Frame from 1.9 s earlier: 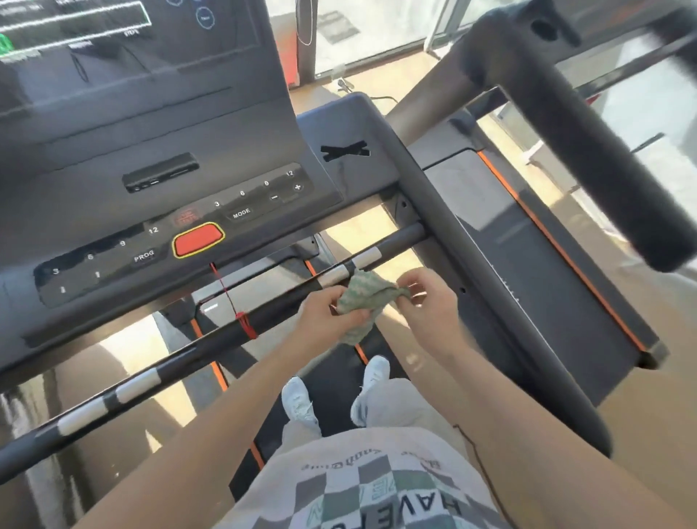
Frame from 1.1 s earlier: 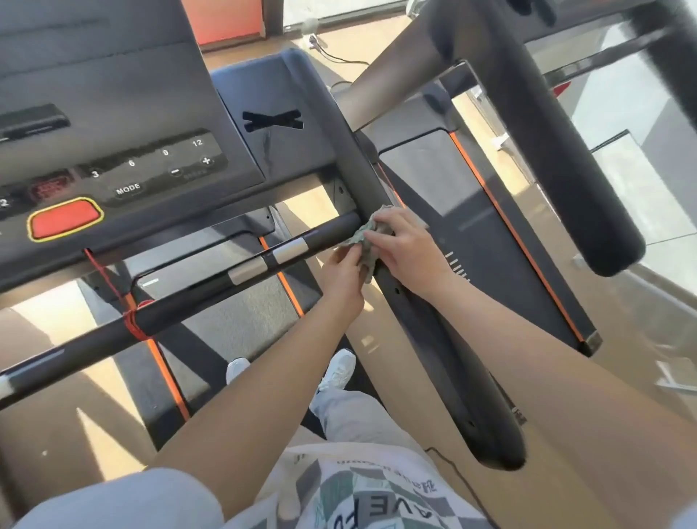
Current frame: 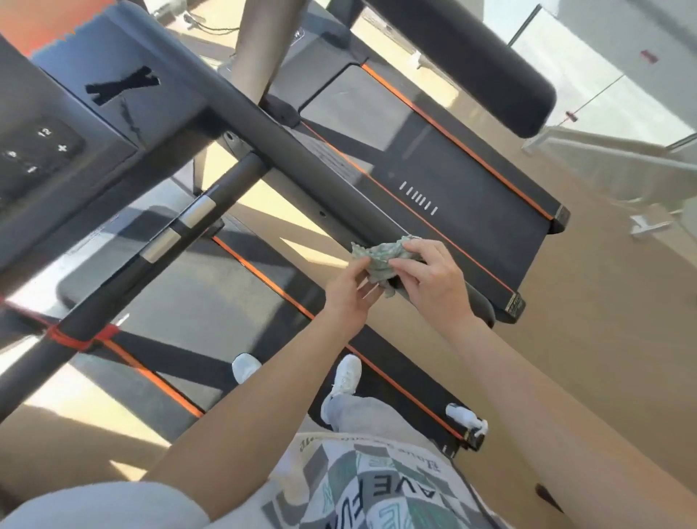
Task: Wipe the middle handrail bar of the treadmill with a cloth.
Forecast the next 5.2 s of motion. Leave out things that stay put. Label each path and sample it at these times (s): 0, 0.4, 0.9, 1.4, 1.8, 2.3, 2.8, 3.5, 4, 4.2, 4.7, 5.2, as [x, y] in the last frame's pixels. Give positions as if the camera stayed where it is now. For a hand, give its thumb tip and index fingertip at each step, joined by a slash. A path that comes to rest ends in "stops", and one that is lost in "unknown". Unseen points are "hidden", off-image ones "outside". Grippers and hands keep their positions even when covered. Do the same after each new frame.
green cleaning cloth: [382, 260] [418, 289] [457, 322] [437, 348] [432, 332] [401, 303] [430, 326] [403, 311] [382, 291] [400, 305] [411, 313] [388, 296]
left hand: [371, 262]/[376, 260] [407, 288]/[403, 286] [446, 321]/[441, 319] [435, 341]/[426, 342] [400, 294]/[415, 308] [359, 253]/[380, 274] [395, 273]/[421, 300] [362, 256]/[368, 261] [368, 249]/[376, 223] [372, 243]/[377, 223] [370, 243]/[377, 224] [325, 201]/[329, 169]
right hand: [400, 266]/[399, 262] [438, 297]/[434, 291] [477, 325]/[474, 319] [452, 360]/[457, 352] [447, 338]/[435, 329] [415, 321]/[417, 303] [454, 350]/[451, 328] [405, 314]/[407, 308] [388, 310]/[388, 289] [416, 323]/[416, 307] [446, 338]/[432, 309] [407, 312]/[401, 299]

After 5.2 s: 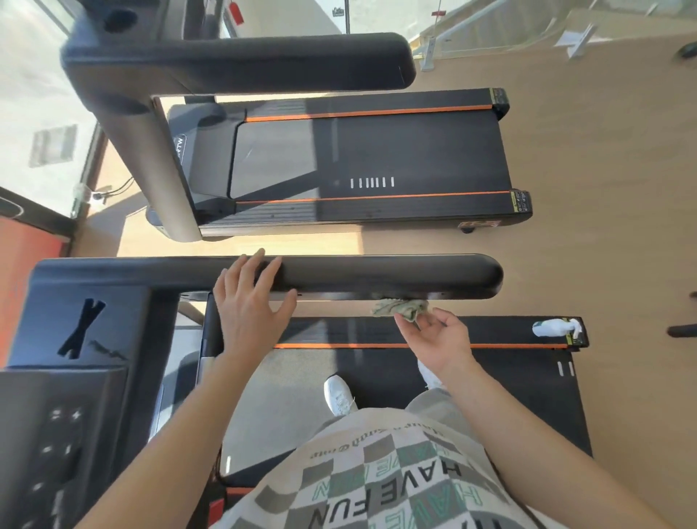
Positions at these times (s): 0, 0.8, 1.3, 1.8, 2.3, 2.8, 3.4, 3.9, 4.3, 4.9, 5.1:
green cleaning cloth: [401, 309] [346, 311] [259, 309] [260, 310] [243, 316] [228, 378] [217, 344] [221, 358] [204, 459] outside outside
left hand: [290, 286]/[273, 259] [243, 299]/[236, 263] [202, 287]/[196, 258] [193, 283]/[183, 260] [195, 282]/[185, 260] [190, 311]/[179, 282] [211, 477]/[186, 473] [206, 483]/[177, 473] [221, 499]/[174, 490] outside outside
right hand: [426, 311]/[413, 302] [360, 317]/[357, 303] [268, 327]/[264, 310] [265, 308]/[265, 307] [234, 312]/[241, 307] [222, 389]/[227, 382] [231, 359]/[211, 349] [242, 366]/[220, 367] [217, 469]/[196, 472] outside outside

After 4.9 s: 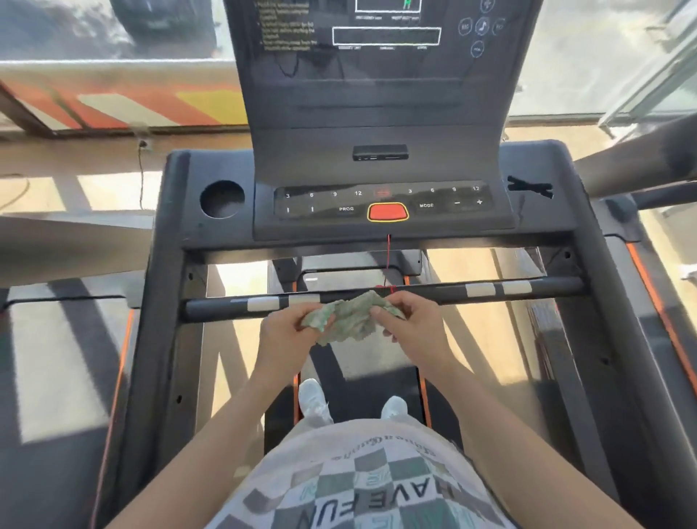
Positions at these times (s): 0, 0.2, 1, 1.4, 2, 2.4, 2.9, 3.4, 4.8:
green cleaning cloth: [350, 316] [324, 308] [333, 302] [355, 301] [299, 305] [220, 310] [303, 305] [359, 334] [341, 327]
left hand: [327, 319]/[331, 315] [295, 297]/[289, 321] [329, 309]/[326, 290] [348, 304]/[346, 287] [288, 313]/[283, 298] [208, 315]/[204, 309] [293, 315]/[287, 301] [350, 333]/[346, 320] [321, 323]/[335, 316]
right hand: [374, 310]/[379, 311] [362, 288]/[367, 288] [348, 316]/[341, 290] [372, 313]/[363, 291] [309, 310]/[306, 297] [237, 314]/[227, 305] [319, 310]/[314, 305] [377, 335]/[372, 329] [394, 305]/[384, 287]

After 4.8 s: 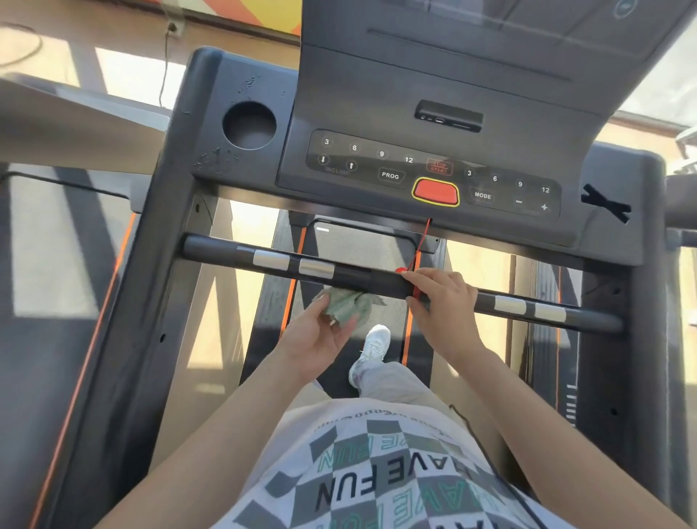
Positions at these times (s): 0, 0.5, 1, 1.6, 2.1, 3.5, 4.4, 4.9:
green cleaning cloth: [348, 304] [346, 302] [282, 293] [238, 283] [246, 283] [230, 223] [256, 237] [246, 310]
left hand: [329, 294]/[345, 291] [330, 283]/[350, 279] [243, 282]/[281, 271] [182, 275]/[229, 260] [184, 272]/[238, 259] [249, 264]/[256, 246] [282, 287]/[279, 265] [232, 333]/[220, 308]
right hand: [412, 297]/[407, 274] [412, 298]/[397, 275] [354, 292]/[337, 263] [344, 282]/[325, 257] [343, 282]/[325, 258] [302, 274]/[286, 252] [303, 269]/[286, 252] [254, 310]/[247, 308]

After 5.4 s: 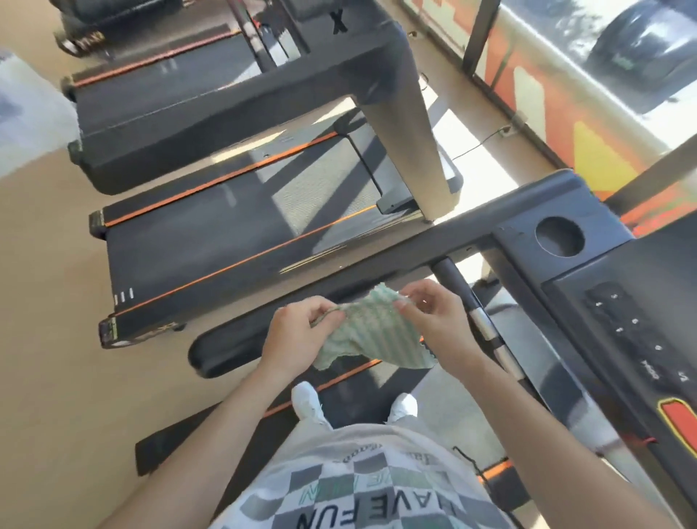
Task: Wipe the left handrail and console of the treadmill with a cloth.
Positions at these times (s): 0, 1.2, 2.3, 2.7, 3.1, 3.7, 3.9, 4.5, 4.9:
green cleaning cloth: [371, 329] [311, 298] [197, 361] [225, 341] [295, 308] [411, 257] [437, 245] [514, 210] [567, 215]
left hand: [342, 313]/[341, 319] [311, 322]/[297, 283] [187, 360]/[197, 341] [213, 344]/[220, 319] [284, 315]/[288, 288] [400, 265]/[395, 234] [429, 255]/[423, 221] [506, 221]/[510, 189] [572, 210]/[591, 184]
right hand: [399, 303]/[402, 300] [321, 308]/[312, 281] [196, 366]/[194, 339] [221, 348]/[232, 316] [302, 307]/[305, 286] [417, 257]/[415, 236] [445, 246]/[443, 224] [519, 215]/[539, 193] [579, 227]/[609, 207]

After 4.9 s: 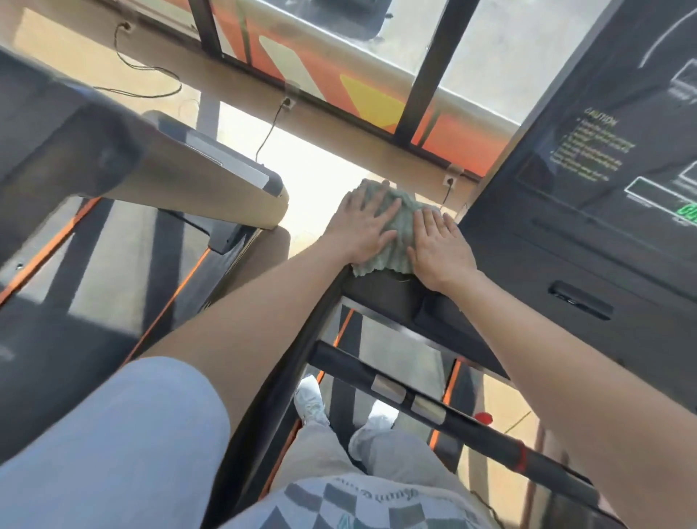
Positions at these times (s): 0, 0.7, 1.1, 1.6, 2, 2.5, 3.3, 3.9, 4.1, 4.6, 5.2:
green cleaning cloth: [394, 231] [391, 284] [389, 294] [381, 228] [412, 252] [385, 247] [405, 247] [367, 269] [381, 293] [358, 285] [324, 342]
left hand: [397, 228]/[396, 193] [383, 318]/[388, 280] [346, 311]/[345, 280] [331, 313]/[324, 277] [331, 312]/[324, 278] [332, 316]/[324, 278] [330, 315]/[324, 277] [333, 314]/[324, 278] [333, 312]/[324, 278] [330, 317]/[325, 277] [290, 357]/[291, 325]
right hand: [410, 240]/[421, 208] [414, 324]/[401, 283] [368, 354]/[364, 305] [372, 241]/[375, 209] [411, 283]/[407, 257] [358, 268]/[387, 231] [397, 281]/[392, 251] [352, 335]/[344, 287] [390, 346]/[370, 318] [373, 338]/[355, 311] [336, 375]/[316, 341]

